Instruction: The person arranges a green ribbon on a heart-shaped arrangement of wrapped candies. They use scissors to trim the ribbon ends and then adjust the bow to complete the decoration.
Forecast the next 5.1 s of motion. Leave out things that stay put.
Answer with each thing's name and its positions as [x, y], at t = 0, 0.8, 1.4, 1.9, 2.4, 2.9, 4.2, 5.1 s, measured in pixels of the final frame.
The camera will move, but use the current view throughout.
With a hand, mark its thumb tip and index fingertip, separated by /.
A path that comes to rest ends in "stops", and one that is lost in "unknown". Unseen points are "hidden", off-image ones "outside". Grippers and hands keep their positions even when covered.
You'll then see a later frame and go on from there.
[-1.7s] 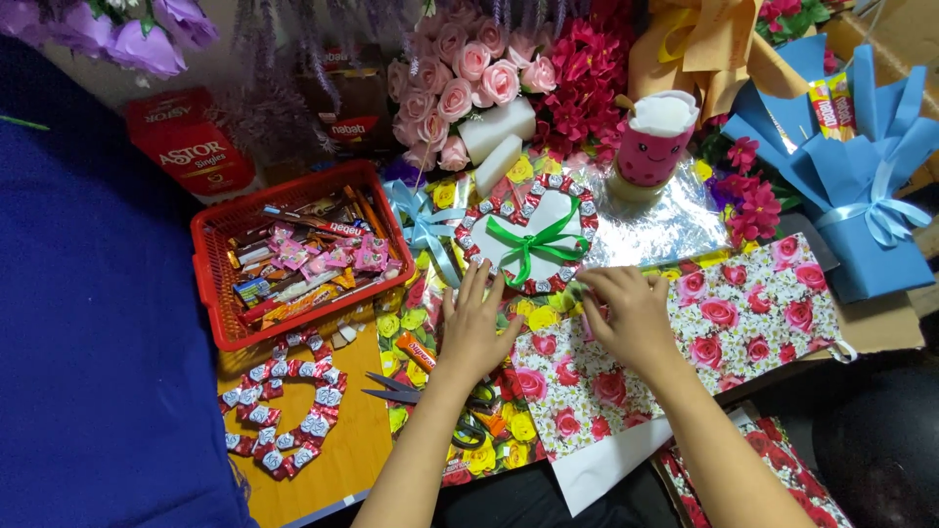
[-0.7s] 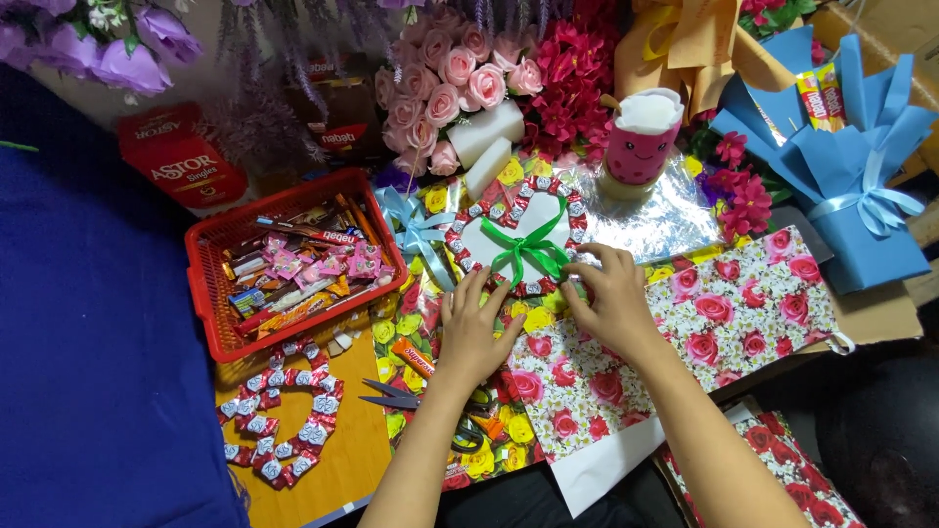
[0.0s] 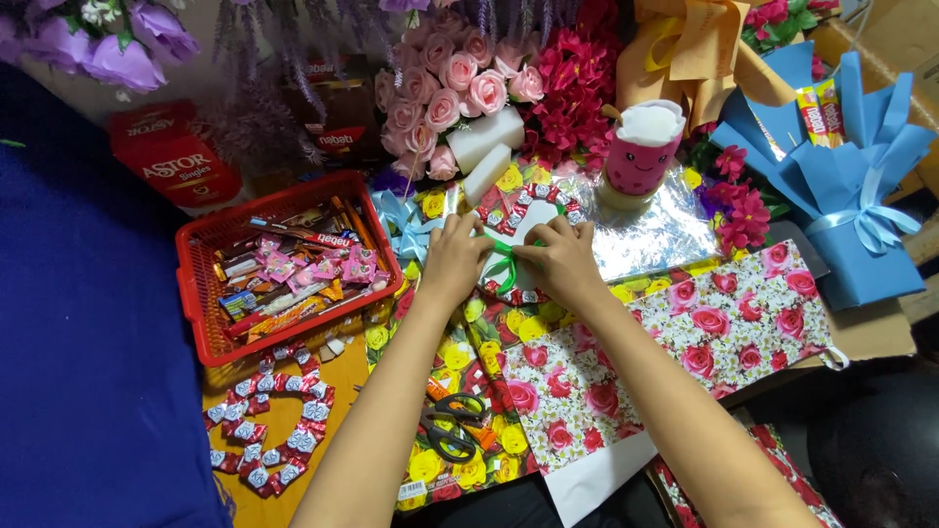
white heart edged with wrapped candies: [518, 245] [518, 245] [518, 245] [518, 245] [518, 245] [518, 245] [514, 252] [473, 332]
green ribbon bow: [508, 251] [509, 253] [514, 253] [516, 255] [516, 254] [517, 253] [512, 263] [472, 346]
left hand: [489, 250]/[491, 251] [481, 249]/[482, 254] [465, 252]/[479, 228] [501, 298]/[501, 288] [498, 273]/[493, 264] [505, 273]/[497, 255] [463, 268]/[442, 260] [409, 351]/[392, 328]
right hand: [523, 256]/[514, 252] [528, 259]/[519, 255] [543, 252]/[528, 236] [560, 265]/[558, 246] [563, 251]/[550, 223] [558, 257]/[540, 237] [574, 245]/[573, 214] [531, 322]/[534, 296]

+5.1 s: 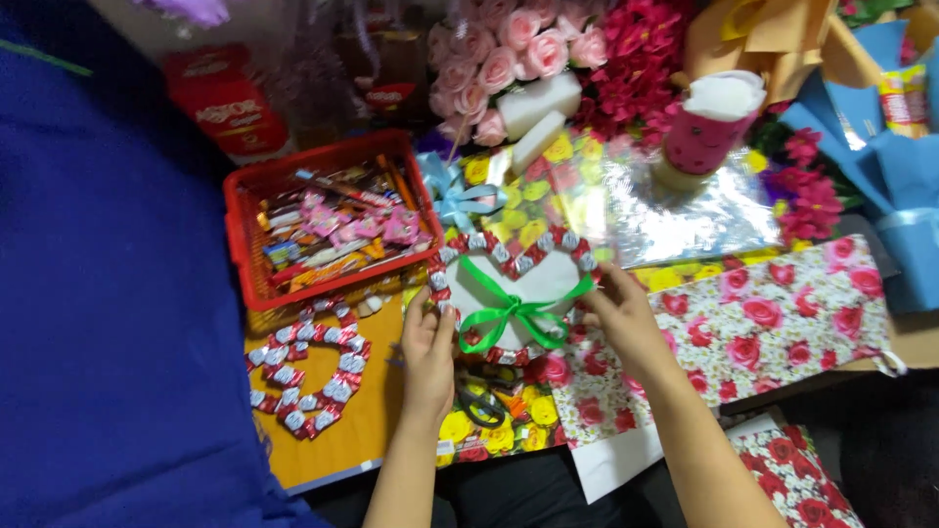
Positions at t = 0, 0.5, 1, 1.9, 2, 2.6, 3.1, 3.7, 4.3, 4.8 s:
white heart edged with wrapped candies: [514, 296] [472, 330] [462, 329] stops
green ribbon bow: [515, 308] [469, 335] [471, 326] [456, 339] [456, 339] [456, 339] [456, 339] [456, 339] [456, 337] [467, 334]
black-handled scissors: [464, 389] [464, 389] [464, 389] [431, 381] [431, 380] [431, 382] [441, 412] [442, 469] [604, 312] [581, 302]
left hand: [448, 308]/[431, 285] [430, 359]/[404, 341] [477, 371]/[472, 356] [404, 379]/[405, 351] [401, 379]/[406, 349] [406, 384]/[405, 359] [412, 439]/[405, 409] [430, 490]/[403, 505] [509, 324]/[502, 306] [484, 324]/[482, 321]
right hand: [575, 291]/[579, 266] [508, 341]/[510, 321] [514, 332]/[508, 317] [477, 441]/[466, 421] [477, 441]/[465, 419] [488, 423]/[484, 414] [471, 434]/[469, 419] [450, 466]/[454, 450] [580, 345]/[614, 300] [557, 319]/[556, 306]

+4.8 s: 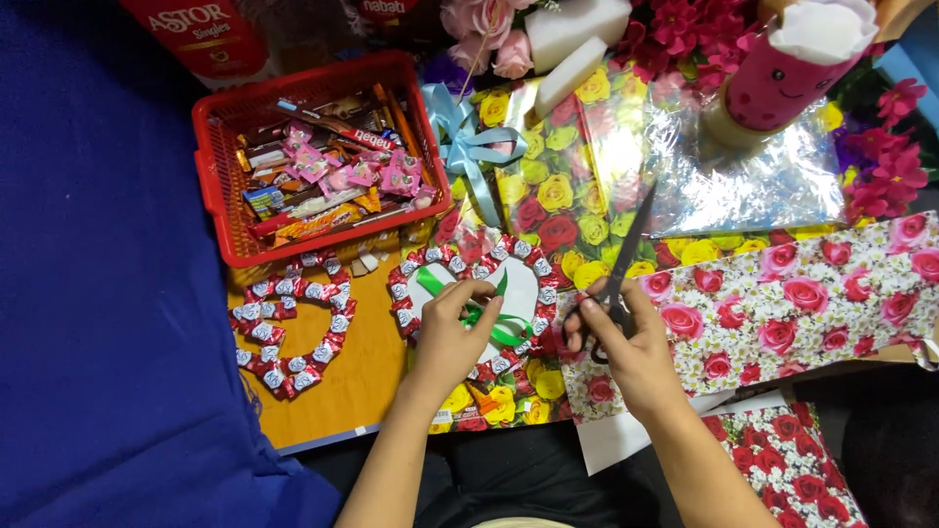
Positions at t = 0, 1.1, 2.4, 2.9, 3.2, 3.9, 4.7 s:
black-handled scissors: [613, 286] [567, 282] [568, 283] [564, 286] [569, 286] [567, 285] [555, 322]
left hand: [498, 302]/[495, 299] [513, 320]/[518, 320] [517, 313]/[522, 302] [515, 316]/[517, 305] [515, 316]/[515, 304] [511, 311]/[515, 296] [509, 305]/[513, 295]
right hand: [585, 304]/[583, 288] [528, 309]/[551, 277] [531, 304]/[550, 274] [523, 310]/[543, 279] [523, 308]/[546, 280] [533, 318]/[545, 279] [563, 379]/[570, 319]

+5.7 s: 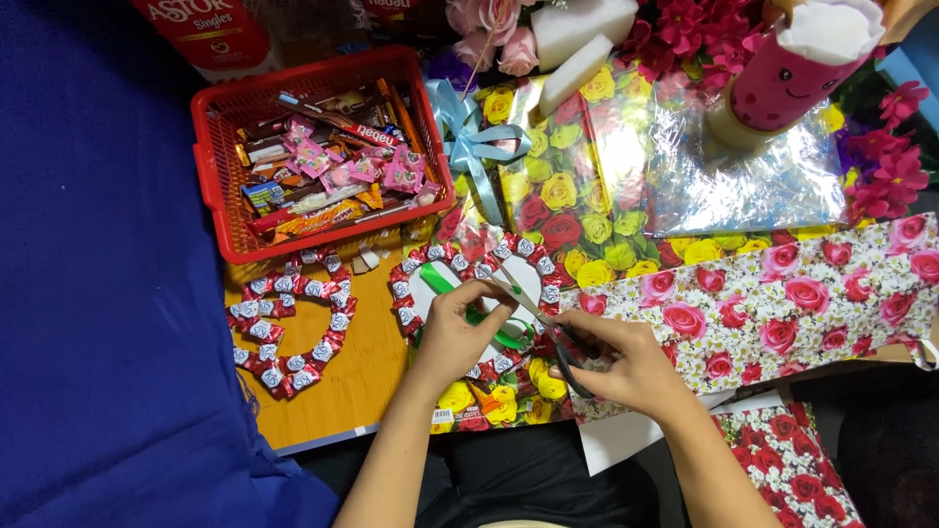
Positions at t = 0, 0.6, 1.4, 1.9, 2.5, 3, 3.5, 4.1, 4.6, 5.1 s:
black-handled scissors: [544, 318] [543, 319] [543, 320] [543, 320] [569, 320] [658, 283] [655, 282] [656, 284] [687, 277] [598, 330]
left hand: [511, 308]/[517, 299] [504, 303]/[512, 300] [509, 304]/[515, 302] [507, 303]/[512, 303] [513, 303]/[519, 301] [512, 297]/[524, 286] [531, 309]/[528, 293] [520, 312]/[531, 311] [451, 295]/[455, 283] [562, 314]/[537, 260]
right hand: [551, 369]/[553, 316] [550, 367]/[554, 320] [546, 371]/[548, 328] [546, 366]/[547, 326] [566, 358]/[567, 322] [634, 310]/[657, 275] [628, 308]/[655, 273] [630, 311]/[656, 276] [705, 312]/[650, 280] [657, 375]/[557, 343]

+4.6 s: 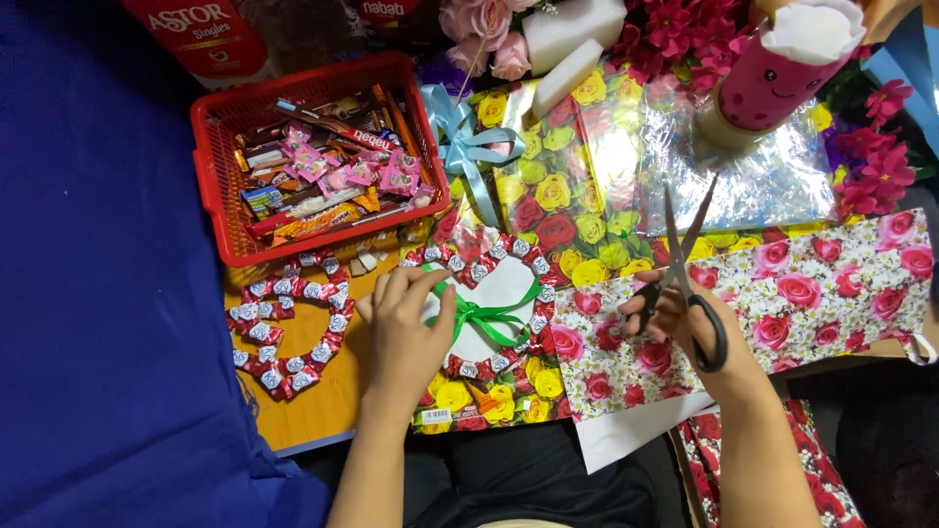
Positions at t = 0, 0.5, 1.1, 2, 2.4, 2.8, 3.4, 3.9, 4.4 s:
green ribbon bow: [468, 311] [465, 316] [462, 317] [467, 316] [474, 318] [470, 321] [477, 326] [485, 329] [487, 343]
black-handled scissors: [678, 271] [591, 324] [573, 318] [530, 285] [517, 283] [515, 274] [521, 277] [532, 280] [532, 286]
left hand: [447, 292]/[451, 281] [555, 308]/[530, 255] [446, 292]/[425, 285] [460, 313]/[468, 299] [462, 315]/[473, 305] [475, 325]/[480, 307] [488, 323]/[493, 322] [487, 322]/[495, 318] [497, 332]/[503, 327]
right hand: [696, 304]/[643, 275] [649, 366]/[552, 338] [567, 352]/[564, 326] [494, 344]/[510, 294] [484, 321]/[501, 274] [487, 317]/[502, 273] [499, 312]/[514, 271] [503, 322]/[517, 283] [506, 322]/[522, 282]

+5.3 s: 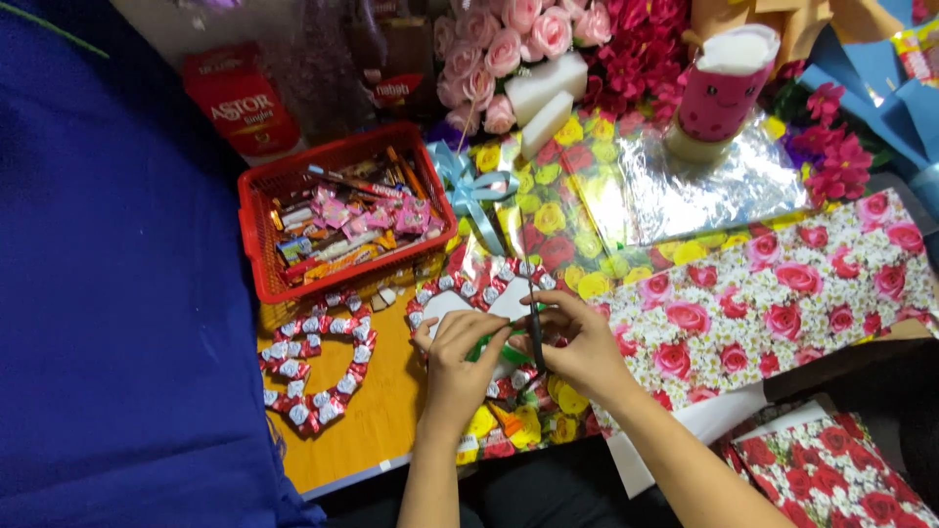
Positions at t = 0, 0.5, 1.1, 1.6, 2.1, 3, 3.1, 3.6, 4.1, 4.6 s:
black-handled scissors: [531, 299] [529, 295] [550, 343] [522, 365] [511, 363] [505, 359] [505, 359] [505, 359] [509, 359] [583, 331]
left hand: [506, 332]/[509, 326] [505, 333]/[507, 329] [496, 334]/[495, 332] [481, 330]/[484, 332] [481, 331]/[483, 332] [479, 328]/[484, 331] [478, 329]/[484, 332] [477, 328]/[482, 329] [479, 328]/[484, 330] [475, 325]/[478, 322]
right hand: [506, 345]/[519, 295] [506, 331]/[517, 289] [541, 387]/[547, 344] [519, 414]/[528, 373] [510, 406]/[515, 368] [500, 402]/[503, 367] [498, 401]/[502, 367] [497, 400]/[499, 373] [503, 398]/[502, 368] [556, 350]/[571, 319]

